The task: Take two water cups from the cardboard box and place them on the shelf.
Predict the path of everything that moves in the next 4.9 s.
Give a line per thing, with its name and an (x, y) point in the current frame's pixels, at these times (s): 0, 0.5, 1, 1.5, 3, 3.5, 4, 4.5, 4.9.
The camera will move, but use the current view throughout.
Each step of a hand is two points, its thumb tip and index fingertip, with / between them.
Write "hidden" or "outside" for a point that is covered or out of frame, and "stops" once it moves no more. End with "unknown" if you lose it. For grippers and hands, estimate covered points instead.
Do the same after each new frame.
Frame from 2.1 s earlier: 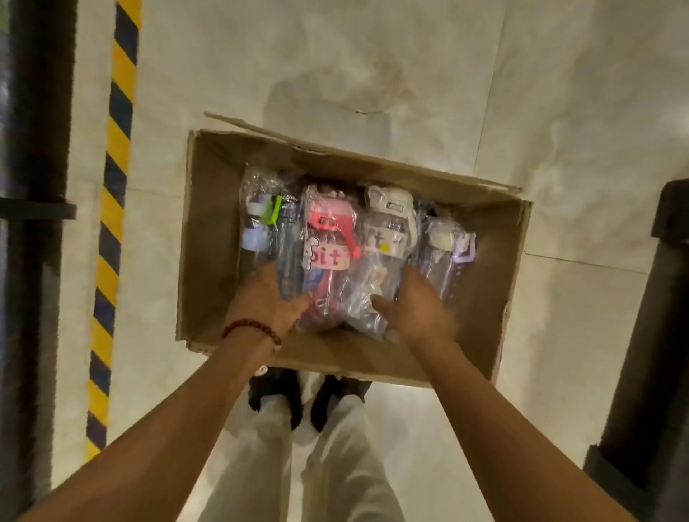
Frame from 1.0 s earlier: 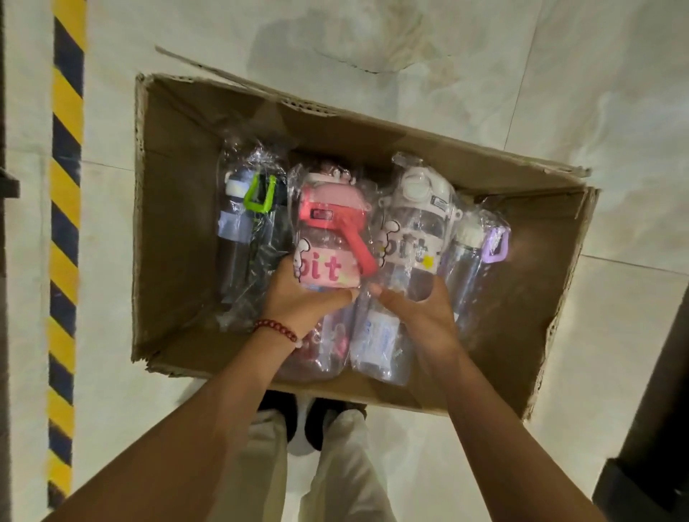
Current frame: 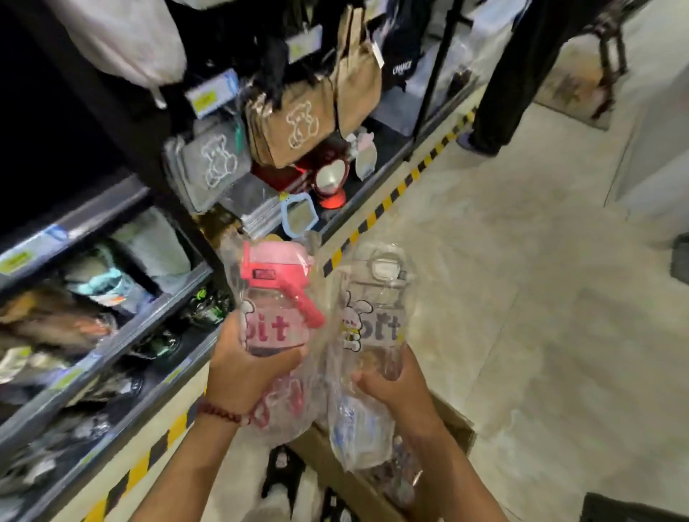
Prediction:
rabbit-print bottle with bright pink lid: (276, 334) outside outside outside outside outside outside outside outside
rabbit-print bottle with cream lid: (369, 350) (174, 351) outside outside outside outside outside outside outside
left hand: (309, 359)/(279, 317) (24, 433)/outside outside outside outside outside outside outside outside
right hand: (344, 381)/(368, 339) (146, 423)/(176, 322) outside outside outside outside outside outside (57, 384)/(62, 328)

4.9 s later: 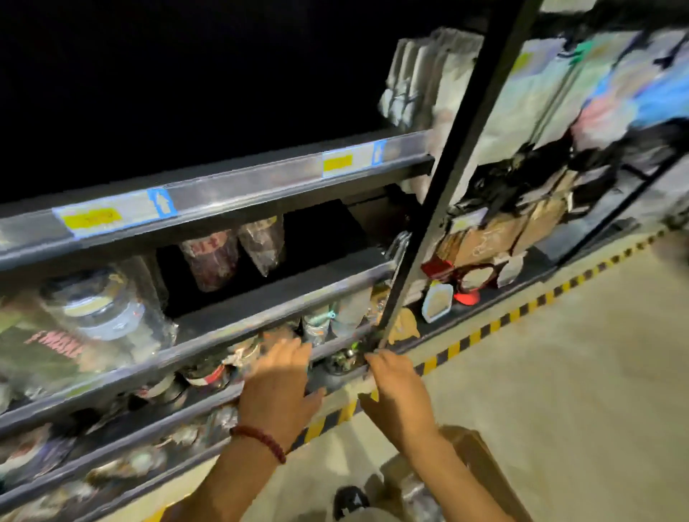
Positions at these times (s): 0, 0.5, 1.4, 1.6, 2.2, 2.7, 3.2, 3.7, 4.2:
bottle with black lid and lime handle: hidden (445, 497) (445, 497) (445, 497) (439, 495) (441, 495) (468, 510) (528, 458) (548, 460)
left hand: (320, 413)/(308, 363) outside outside outside/(502, 520) (452, 519)/(433, 479) (455, 516)/(435, 484) outside/(461, 486) (546, 479)/(526, 446) (600, 498)/(536, 428)
right hand: (359, 408)/(364, 367) outside outside outside outside outside outside (564, 520)/(594, 516) outside/(674, 512)

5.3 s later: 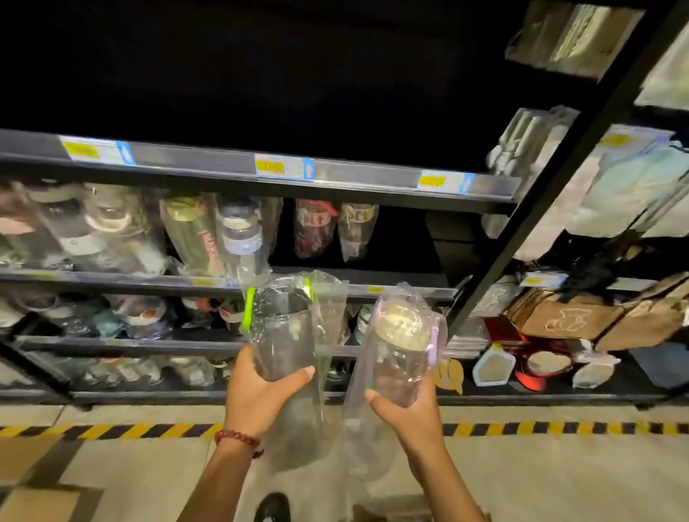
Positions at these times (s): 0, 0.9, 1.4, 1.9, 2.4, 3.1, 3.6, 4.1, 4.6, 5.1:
bottle with black lid and lime handle: (289, 368) (338, 253) (344, 242) (317, 236) (301, 237) (303, 236) (301, 237) (302, 246) stops
bottle with cream lid and purple handle: (390, 382) (404, 253) (408, 235) (379, 235) (355, 237) (356, 237) (354, 238) (357, 247) stops
left hand: (318, 371)/(278, 339) (358, 252)/(334, 244) (362, 238)/(336, 235) (336, 251)/(317, 234) (322, 253)/(304, 247) (319, 260)/(292, 242) (316, 263)/(290, 241) (318, 321)/(311, 292) outside/(420, 497) outside
right hand: (358, 393)/(400, 349) (385, 260)/(414, 246) (390, 242)/(418, 226) (358, 245)/(389, 226) (334, 251)/(358, 242) (338, 262)/(360, 246) (337, 263)/(362, 248) (363, 333)/(390, 314) outside outside

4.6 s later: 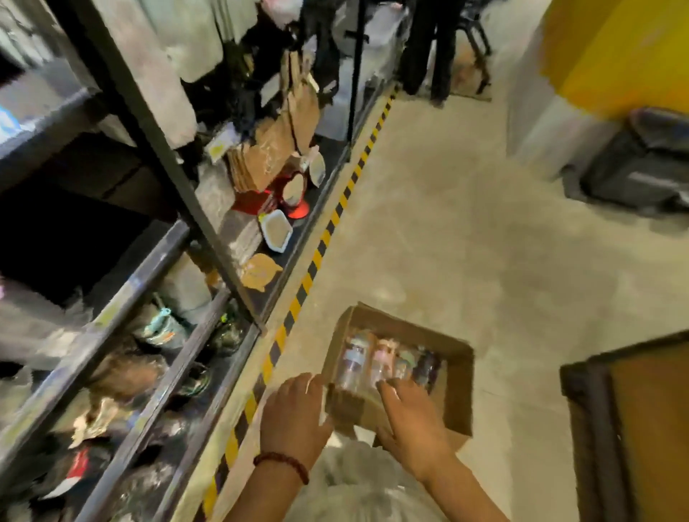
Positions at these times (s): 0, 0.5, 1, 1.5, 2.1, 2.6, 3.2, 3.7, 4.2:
clear bottle with blue band: (353, 361) (353, 361) (353, 361) (353, 361) (353, 366) (370, 349) (363, 318) (335, 368) (213, 435)
clear bottle with pale pink band: (382, 363) (382, 363) (382, 363) (382, 363) (380, 361) (403, 358) (418, 311) (410, 320) (293, 335)
left hand: (337, 417)/(322, 377) (426, 365)/(415, 339) (393, 358)/(385, 350) (364, 363)/(352, 354) (364, 367)/(344, 358) (383, 352)/(365, 344) (385, 317)/(352, 310) (364, 360)/(329, 356) (246, 410)/(196, 420)
right hand: (379, 455)/(378, 406) (459, 406)/(461, 377) (417, 361)/(417, 349) (379, 365)/(389, 359) (368, 360)/(387, 357) (389, 360)/(407, 351) (405, 323)/(420, 296) (402, 347)/(402, 299) (290, 367)/(281, 309)

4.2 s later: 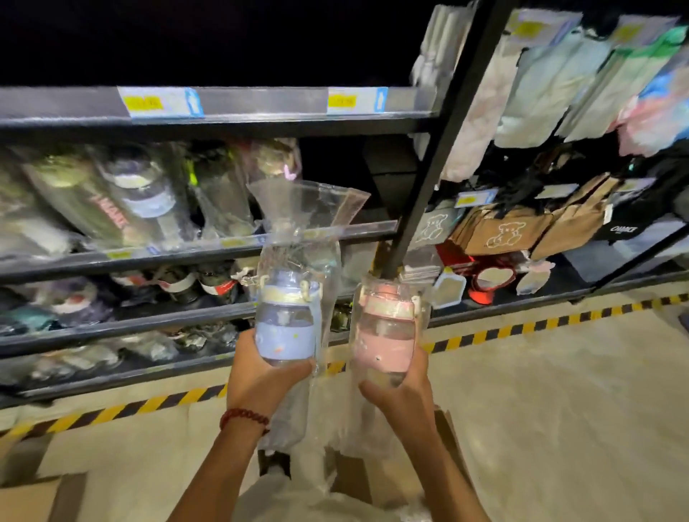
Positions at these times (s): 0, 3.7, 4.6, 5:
clear bottle with blue band: (285, 353) (330, 167) stops
clear bottle with pale pink band: (384, 364) (365, 166) stops
left hand: (312, 365)/(288, 334) (346, 195)/(337, 202) (313, 394)/(341, 350) (315, 482)/(361, 455)
right hand: (360, 379)/(397, 339) (351, 180)/(376, 164) (345, 427)/(384, 391) outside

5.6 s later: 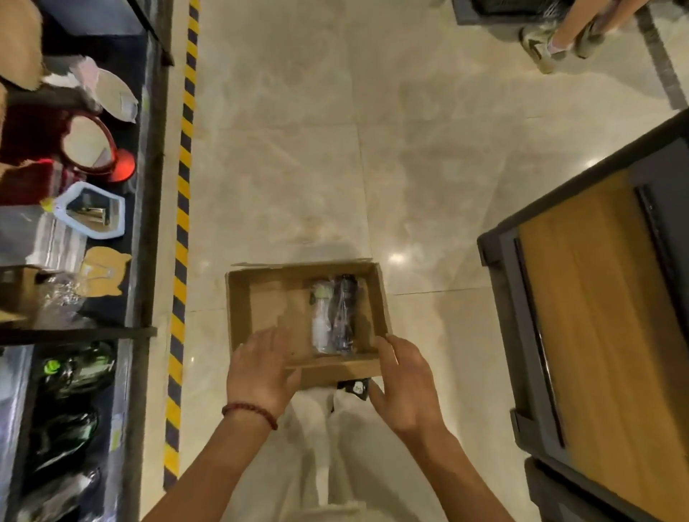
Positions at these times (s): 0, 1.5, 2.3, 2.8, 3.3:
clear bottle with sage green lid: (322, 316) (317, 318) (231, 329) outside outside
dark black bottle: (343, 313) (345, 312) (344, 306) (285, 395) outside
left hand: (297, 381)/(286, 338) (331, 314)/(305, 315) (261, 326)/(229, 310) outside outside
right hand: (371, 399)/(376, 351) (331, 309)/(346, 301) (326, 323)/(341, 281) (267, 451)/(267, 325) outside

